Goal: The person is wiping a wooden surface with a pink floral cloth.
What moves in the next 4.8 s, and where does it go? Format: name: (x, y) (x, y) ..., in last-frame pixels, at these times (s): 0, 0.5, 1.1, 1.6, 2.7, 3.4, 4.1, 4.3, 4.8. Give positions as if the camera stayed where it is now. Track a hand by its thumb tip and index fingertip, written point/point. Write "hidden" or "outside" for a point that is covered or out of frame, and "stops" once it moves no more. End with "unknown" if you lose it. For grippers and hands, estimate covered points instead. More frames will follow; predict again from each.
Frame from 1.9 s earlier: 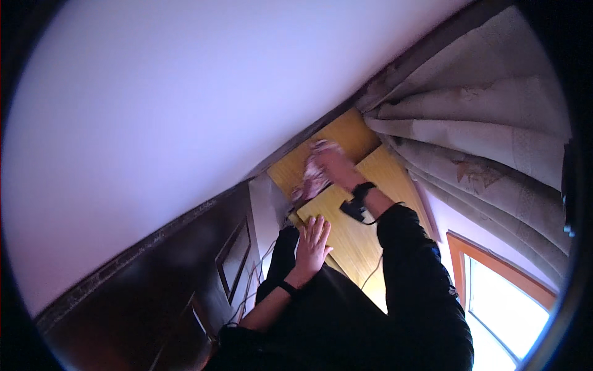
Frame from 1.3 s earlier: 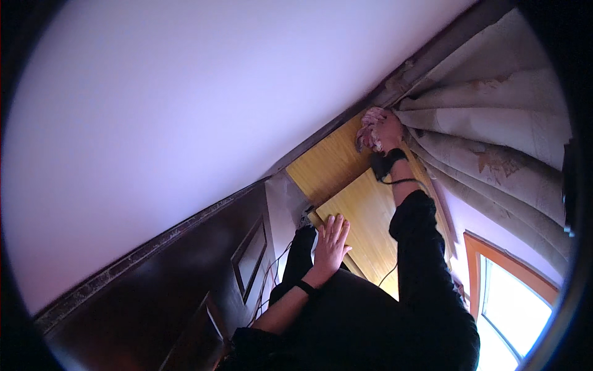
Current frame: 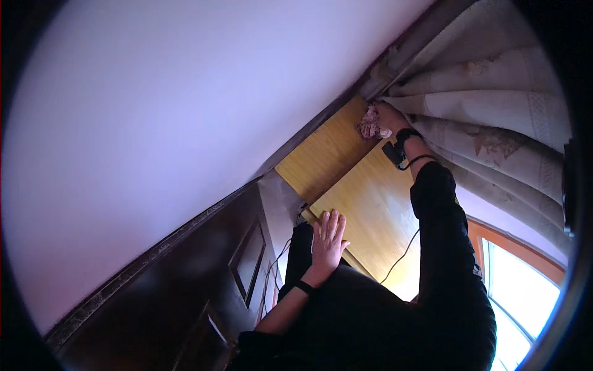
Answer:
pink floral cloth: (372, 123) (310, 171) (349, 141) (318, 175) (319, 174) (350, 146) (353, 121) (372, 120) (319, 168)
right hand: (373, 115)/(371, 107) (300, 187)/(295, 182) (356, 144)/(359, 141) (316, 188)/(316, 176) (317, 170)/(317, 160) (348, 148)/(346, 143) (351, 117)/(352, 110) (367, 118)/(366, 112) (310, 172)/(309, 167)

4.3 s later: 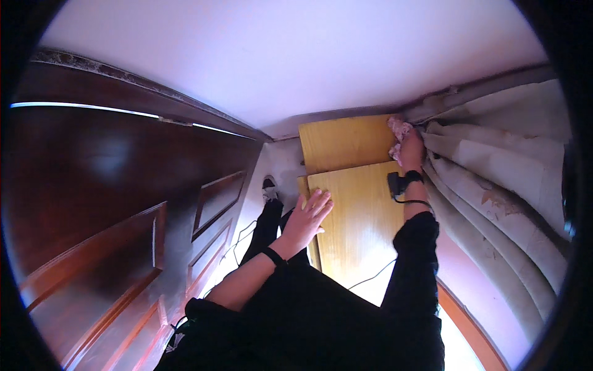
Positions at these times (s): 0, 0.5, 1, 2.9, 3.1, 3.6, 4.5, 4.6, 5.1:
pink floral cloth: (399, 136) (332, 151) (408, 139) (431, 343) (424, 346) (379, 333) (358, 279) (360, 278) (397, 258)
left hand: (321, 232)/(330, 203) (319, 231)/(328, 206) (322, 233)/(331, 205) (359, 247)/(360, 236) (385, 333)/(395, 318) (376, 325)/(373, 320) (348, 287)/(364, 280) (351, 284)/(368, 278) (396, 263)/(412, 258)
right hand: (396, 132)/(397, 128) (323, 150)/(324, 145) (405, 131)/(407, 130) (434, 368)/(444, 355) (420, 367)/(426, 363) (390, 340)/(387, 341) (328, 340)/(328, 339) (319, 345)/(318, 344) (280, 346)/(278, 344)

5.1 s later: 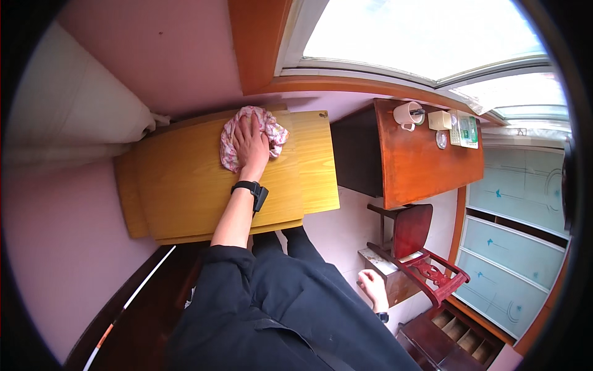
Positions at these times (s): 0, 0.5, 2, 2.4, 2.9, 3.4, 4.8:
pink floral cloth: (252, 135) (213, 124) (149, 146) (209, 122) (283, 112) (257, 112) (190, 157)
left hand: (263, 134)/(254, 115) (209, 124)/(206, 111) (166, 129)/(164, 141) (236, 114)/(226, 115) (307, 125)/(303, 108) (245, 119)/(247, 110) (189, 166)/(180, 158)
right hand: (360, 275)/(360, 274) (355, 290)/(353, 288) (277, 220)/(288, 199) (266, 224)/(274, 204) (270, 225)/(275, 206) (272, 220)/(276, 204) (275, 223)/(275, 206)

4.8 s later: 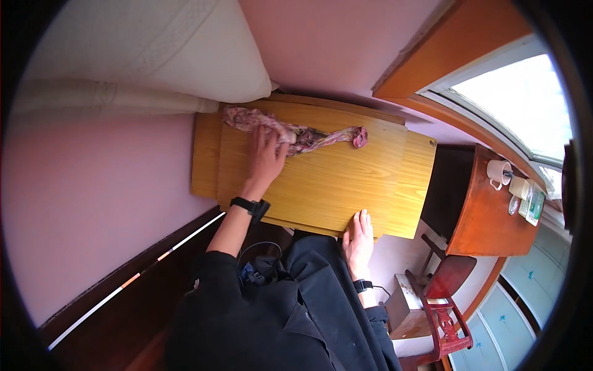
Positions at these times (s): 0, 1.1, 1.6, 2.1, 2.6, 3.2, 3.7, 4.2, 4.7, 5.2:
pink floral cloth: (287, 134) (312, 151) (311, 138) (243, 100) (289, 108) (360, 114) (309, 101) (379, 120) (385, 117) (312, 99)
left hand: (285, 144)/(275, 132) (329, 199)/(335, 196) (320, 160)/(318, 142) (256, 102)/(244, 97) (329, 114)/(321, 106) (371, 124)/(370, 114) (325, 107)/(321, 100) (408, 139)/(406, 131) (391, 133)/(399, 121) (318, 110)/(320, 99)

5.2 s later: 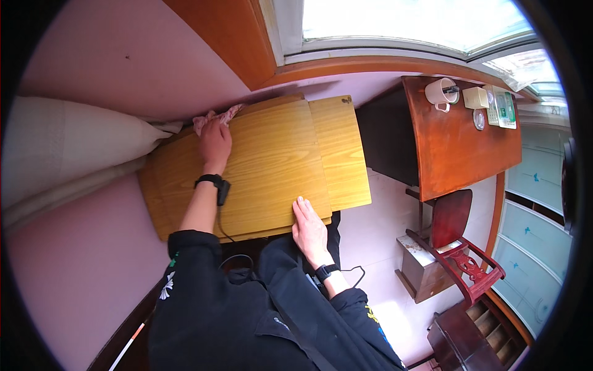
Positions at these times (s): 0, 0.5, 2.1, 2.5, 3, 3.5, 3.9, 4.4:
pink floral cloth: (215, 120) (271, 105) (164, 155) (238, 161) (254, 156) (172, 195) (202, 179) (189, 165)
left hand: (224, 126)/(223, 116) (295, 107)/(295, 100) (166, 168)/(165, 162) (248, 194)/(250, 185) (253, 175)/(254, 160) (160, 195)/(159, 185) (213, 197)/(206, 186) (199, 176)/(198, 166)

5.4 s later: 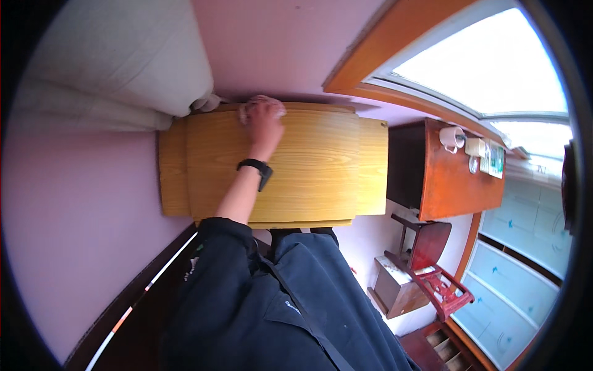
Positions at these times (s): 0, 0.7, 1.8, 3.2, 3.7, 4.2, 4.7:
pink floral cloth: (261, 109) (266, 129) (283, 191) (328, 111) (335, 199) (191, 168) (301, 112)
left hand: (275, 120)/(275, 108) (274, 143)/(276, 131) (289, 196)/(288, 185) (338, 116)/(336, 104) (338, 216)/(343, 205) (201, 175)/(194, 163) (313, 120)/(312, 109)
right hand: (348, 267)/(347, 266) (340, 211)/(339, 217) (377, 247)/(373, 252) (384, 273)/(379, 274) (386, 266)/(382, 266) (375, 249)/(371, 249) (362, 251)/(358, 250)

